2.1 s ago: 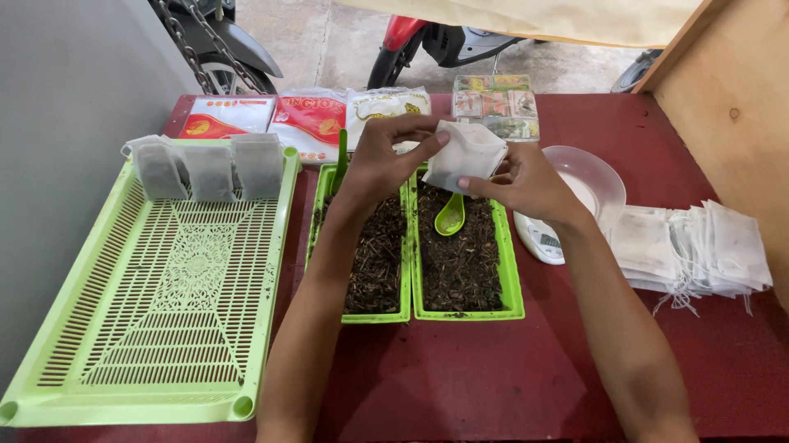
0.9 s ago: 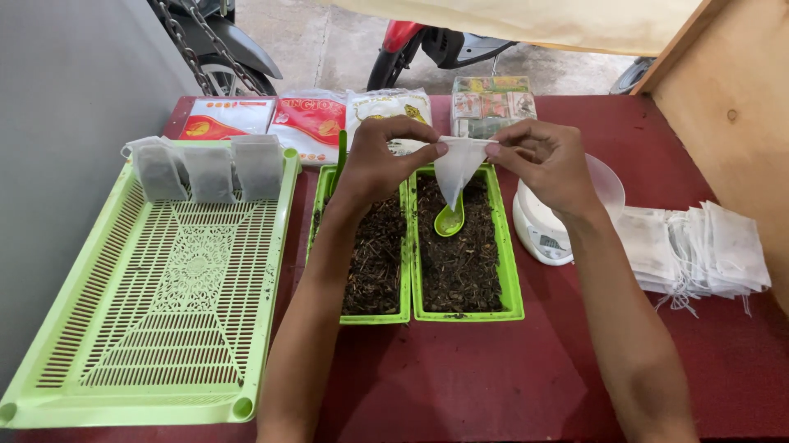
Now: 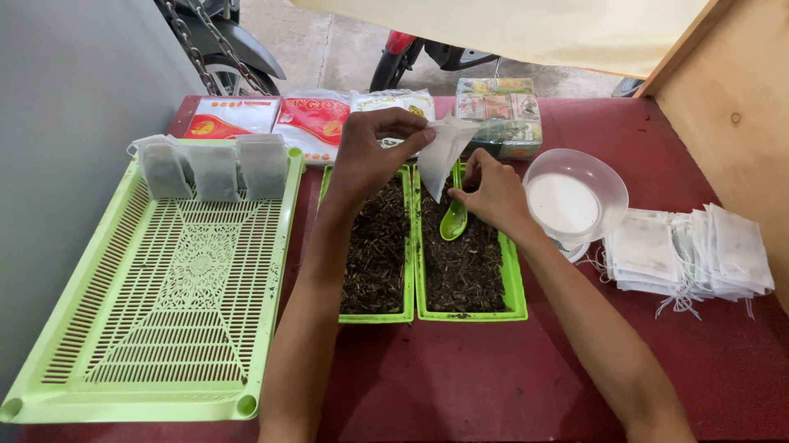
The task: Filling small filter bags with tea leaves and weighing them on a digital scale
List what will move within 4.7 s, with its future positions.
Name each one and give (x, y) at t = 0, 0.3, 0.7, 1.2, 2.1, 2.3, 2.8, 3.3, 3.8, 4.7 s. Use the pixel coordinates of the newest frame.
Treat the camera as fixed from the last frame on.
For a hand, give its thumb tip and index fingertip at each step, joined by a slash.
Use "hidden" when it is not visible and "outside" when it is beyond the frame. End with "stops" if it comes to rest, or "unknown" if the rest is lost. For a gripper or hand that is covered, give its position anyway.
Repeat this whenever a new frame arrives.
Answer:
green plastic spoon: (456, 215) (468, 203) (496, 172) (488, 173) (475, 177) (474, 176) (475, 172) (468, 177) stops
right hand: (447, 195)/(468, 178) (477, 183)/(489, 190) (501, 163)/(522, 176) (494, 165)/(501, 169) (484, 167)/(482, 169) (482, 166)/(482, 172) (485, 160)/(484, 162) (479, 171)/(472, 166) (475, 177)/(474, 181) (483, 167)/(482, 171)

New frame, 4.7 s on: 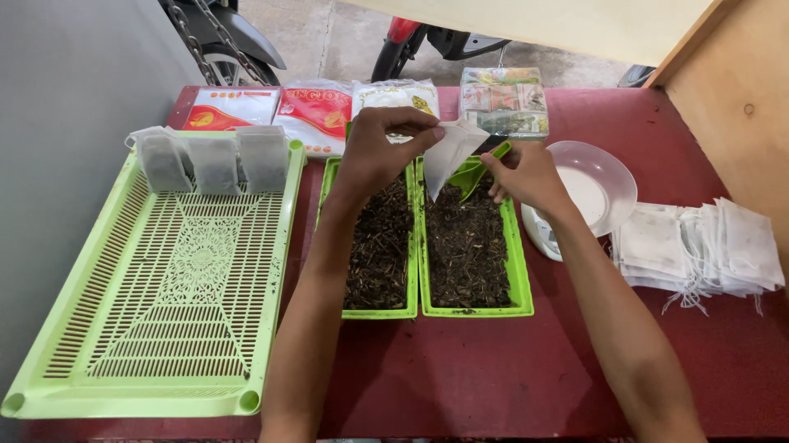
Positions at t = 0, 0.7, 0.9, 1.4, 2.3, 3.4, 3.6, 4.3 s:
white filter bag: (450, 153) (447, 150) (447, 150) (446, 150) (442, 149) (448, 166) (453, 174) (449, 181)
green plastic spoon: (473, 175) (471, 179) (475, 177) (477, 175) (476, 178) (541, 144) (538, 139) (520, 134)
left hand: (439, 133)/(442, 120) (436, 133)/(439, 121) (434, 132)/(438, 120) (438, 133)/(439, 119) (433, 130)/(434, 118) (447, 150)/(445, 140) (451, 156)/(454, 146) (461, 161)/(461, 152)
right hand: (487, 159)/(486, 164) (486, 163)/(483, 172) (486, 161)/(486, 169) (495, 150)/(493, 162) (492, 152)/(494, 164) (564, 109)/(569, 128) (560, 100)/(560, 120) (532, 93)/(539, 113)

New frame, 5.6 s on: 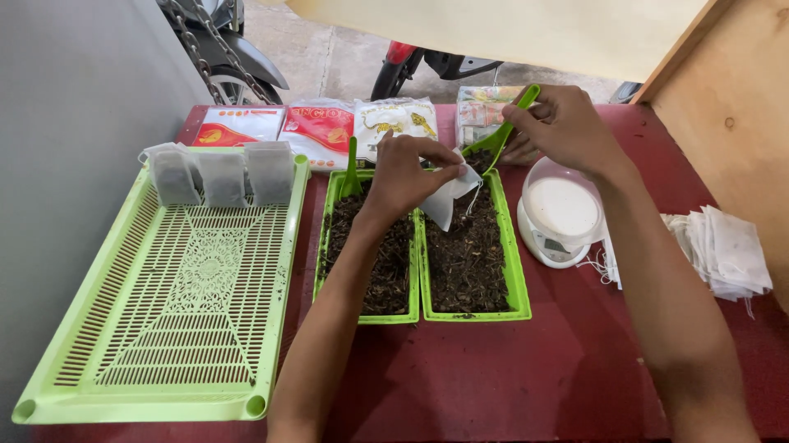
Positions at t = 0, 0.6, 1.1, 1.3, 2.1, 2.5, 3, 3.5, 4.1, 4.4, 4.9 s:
white filter bag: (449, 193) (450, 190) (453, 179) (451, 177) (449, 143) (435, 155) (434, 155) (462, 121) (474, 126) (475, 132) (481, 128)
green plastic spoon: (494, 141) (481, 138) (465, 133) (451, 137) (474, 186) (467, 191) stops
left hand: (465, 168)/(465, 159) (462, 159)/(460, 154) (460, 155)/(454, 151) (455, 148)/(447, 148) (434, 125)/(435, 116) (427, 121)/(437, 111) (419, 122)/(429, 112) (471, 137)/(454, 132) (463, 128)/(457, 123) (462, 128)/(456, 122) (477, 161)/(468, 142)
right hand: (502, 117)/(501, 128) (481, 125)/(494, 136) (462, 137)/(469, 125) (456, 141)/(457, 131) (482, 165)/(490, 152) (475, 170)/(478, 159) (460, 173)/(453, 159) (490, 139)/(487, 128) (495, 143)/(503, 137) (487, 143)/(491, 126) (488, 136)/(489, 126)

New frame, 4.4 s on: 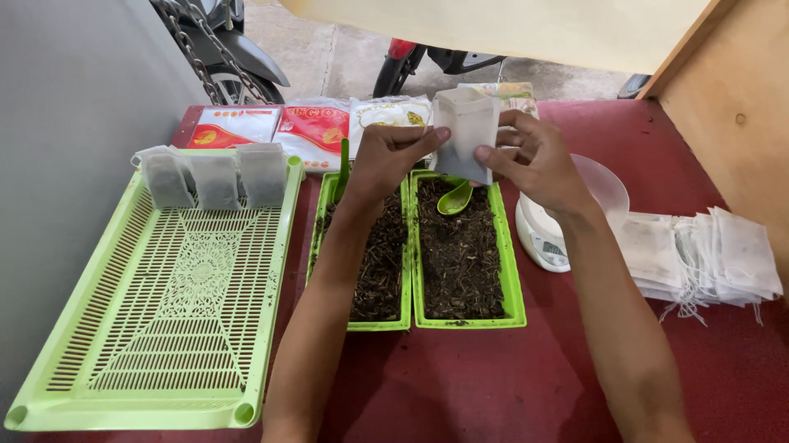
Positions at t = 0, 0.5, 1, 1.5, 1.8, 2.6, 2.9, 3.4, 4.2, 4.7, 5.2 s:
white filter bag: (466, 135) (472, 130) (449, 142) (452, 168) (460, 155) (490, 163) (535, 162) (571, 179) (574, 196) stops
left hand: (452, 132)/(446, 125) (467, 166)/(459, 145) (456, 150)/(445, 132) (456, 159)/(449, 148) (451, 154)/(446, 142) (475, 163)/(468, 159) (518, 156)/(515, 154) (552, 167)/(549, 167) (561, 190)/(550, 185) (560, 190)/(554, 184) (550, 190)/(547, 185)
right hand: (478, 147)/(482, 128) (480, 139)/(481, 128) (453, 170)/(460, 155) (463, 165)/(468, 157) (468, 150)/(473, 146) (507, 155)/(509, 165) (553, 153)/(560, 170) (592, 175)/(602, 182) (587, 199)/(596, 199) (590, 193)/(593, 197) (594, 192)/(599, 193)

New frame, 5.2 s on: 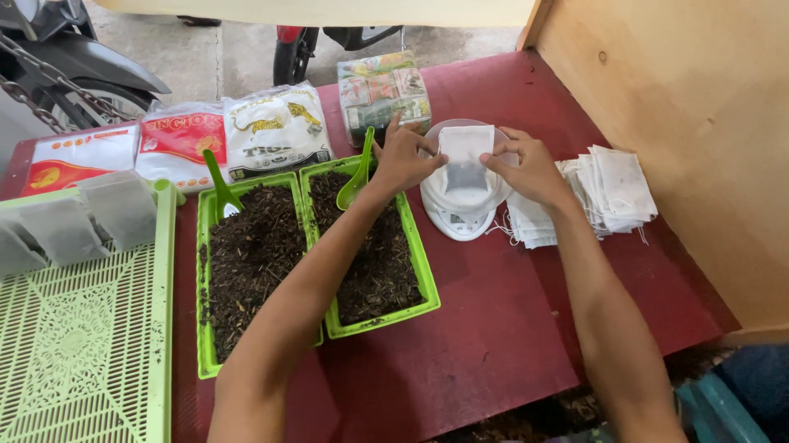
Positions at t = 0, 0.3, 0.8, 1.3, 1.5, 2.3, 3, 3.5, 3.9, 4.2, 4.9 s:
white filter bag: (466, 159) (464, 156) (466, 157) (468, 157) (469, 162) (463, 162) (463, 162) (463, 161) (458, 150) (458, 137) (461, 134)
clear plastic bowl: (466, 166) (466, 166) (466, 166) (466, 166) (466, 166) (466, 166) (466, 165) (464, 164) (462, 155) (460, 141) (461, 138)
left hand: (445, 160)/(442, 156) (442, 157)/(439, 154) (441, 157)/(438, 154) (441, 150)/(438, 127) (464, 170)/(452, 152) (427, 146)/(427, 144) (421, 154)/(424, 157) (420, 156)/(423, 151) (416, 147)/(421, 142) (413, 137)/(417, 138) (418, 134)/(416, 128)
right hand: (482, 156)/(488, 156) (481, 158)/(485, 153) (483, 157)/(489, 153) (486, 161)/(490, 150) (483, 167)/(484, 152) (499, 147)/(503, 134) (508, 146)/(504, 133) (511, 142)/(504, 126) (537, 137)/(520, 112) (479, 202)/(497, 146) (473, 232)/(489, 158)

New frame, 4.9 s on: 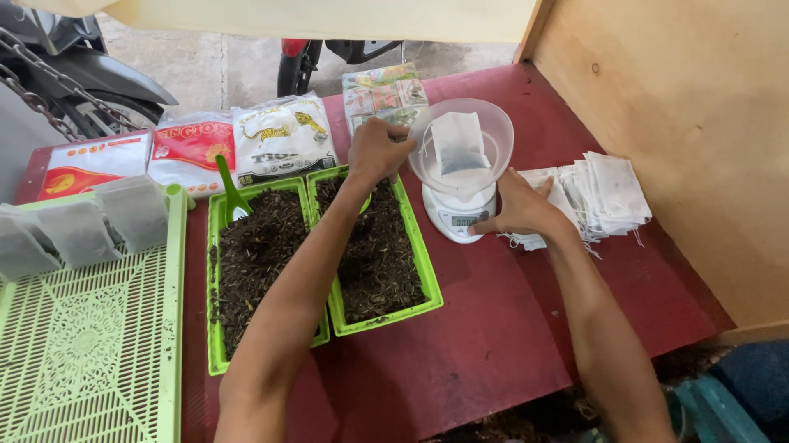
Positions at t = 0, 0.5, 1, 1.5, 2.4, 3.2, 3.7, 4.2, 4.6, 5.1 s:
white filter bag: (460, 143) (463, 147) (459, 146) (462, 145) (467, 142) (463, 145) (462, 145) (458, 139) (463, 150) (466, 167)
clear plastic bowl: (460, 145) (464, 150) (462, 150) (464, 147) (469, 144) (465, 147) (463, 148) (461, 141) (466, 154) (469, 170)
left hand: (419, 142)/(417, 137) (423, 145)/(419, 139) (418, 141)/(414, 135) (421, 141)/(417, 134) (421, 140)/(418, 132) (422, 138)/(416, 131) (421, 139)/(415, 129) (418, 137)/(412, 128) (424, 145)/(423, 135) (431, 159)/(433, 148)
right hand: (473, 236)/(488, 166) (467, 238)/(487, 163) (466, 237)/(485, 163) (467, 236)/(484, 164) (466, 234)/(482, 160) (465, 236)/(484, 162) (466, 236)/(480, 166) (472, 222)/(489, 174) (518, 143)/(515, 146) (516, 167)/(512, 151)

